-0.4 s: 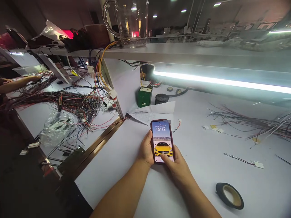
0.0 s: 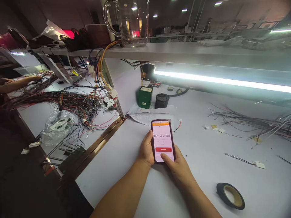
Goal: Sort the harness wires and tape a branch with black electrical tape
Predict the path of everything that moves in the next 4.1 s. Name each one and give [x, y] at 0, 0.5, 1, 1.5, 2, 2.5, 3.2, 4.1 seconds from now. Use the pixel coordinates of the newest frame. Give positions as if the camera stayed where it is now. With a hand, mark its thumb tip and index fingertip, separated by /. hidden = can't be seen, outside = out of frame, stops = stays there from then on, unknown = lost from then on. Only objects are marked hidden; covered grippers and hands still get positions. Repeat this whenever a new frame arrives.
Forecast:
left hand: [152, 130]/[161, 130] [151, 131]/[160, 131] [154, 135]/[156, 129] [158, 142]/[159, 130] stops
right hand: [163, 152]/[164, 143] [166, 159]/[166, 142] [171, 165]/[165, 142] [170, 162]/[165, 142] [171, 166]/[164, 143] [170, 164]/[165, 142] [169, 164]/[165, 141] [168, 161]/[165, 143]

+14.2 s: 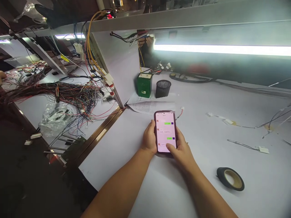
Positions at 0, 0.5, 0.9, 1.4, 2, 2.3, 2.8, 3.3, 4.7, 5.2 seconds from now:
smartphone in dark case: [165, 132] [165, 132] [165, 132] [167, 133] [168, 133] [167, 133] [167, 132] [167, 133] [171, 133] [173, 135]
left hand: [153, 120]/[163, 121] [153, 120]/[162, 120] [153, 120]/[163, 120] [155, 121]/[166, 121] [155, 121]/[166, 121] [155, 121]/[165, 121] [155, 121]/[165, 121] [155, 121]/[165, 121] [170, 135]/[170, 123] [169, 135]/[171, 125]
right hand: [168, 145]/[172, 125] [167, 147]/[176, 124] [167, 147]/[175, 124] [168, 142]/[174, 125] [168, 143]/[173, 126] [169, 144]/[174, 126] [170, 141]/[174, 126] [170, 142]/[174, 126] [178, 139]/[178, 127] [182, 133]/[177, 131]

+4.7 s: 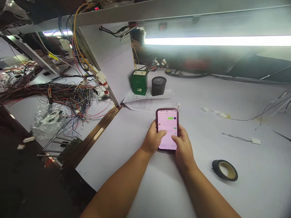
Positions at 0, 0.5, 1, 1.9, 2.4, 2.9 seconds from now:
smartphone in dark case: [167, 130] [169, 132] [163, 134] [170, 132] stops
right hand: [174, 135]/[174, 124] [178, 130]/[173, 128] [170, 132]/[167, 129] [182, 129]/[175, 129] [184, 128]/[178, 130] [184, 128]/[178, 131]

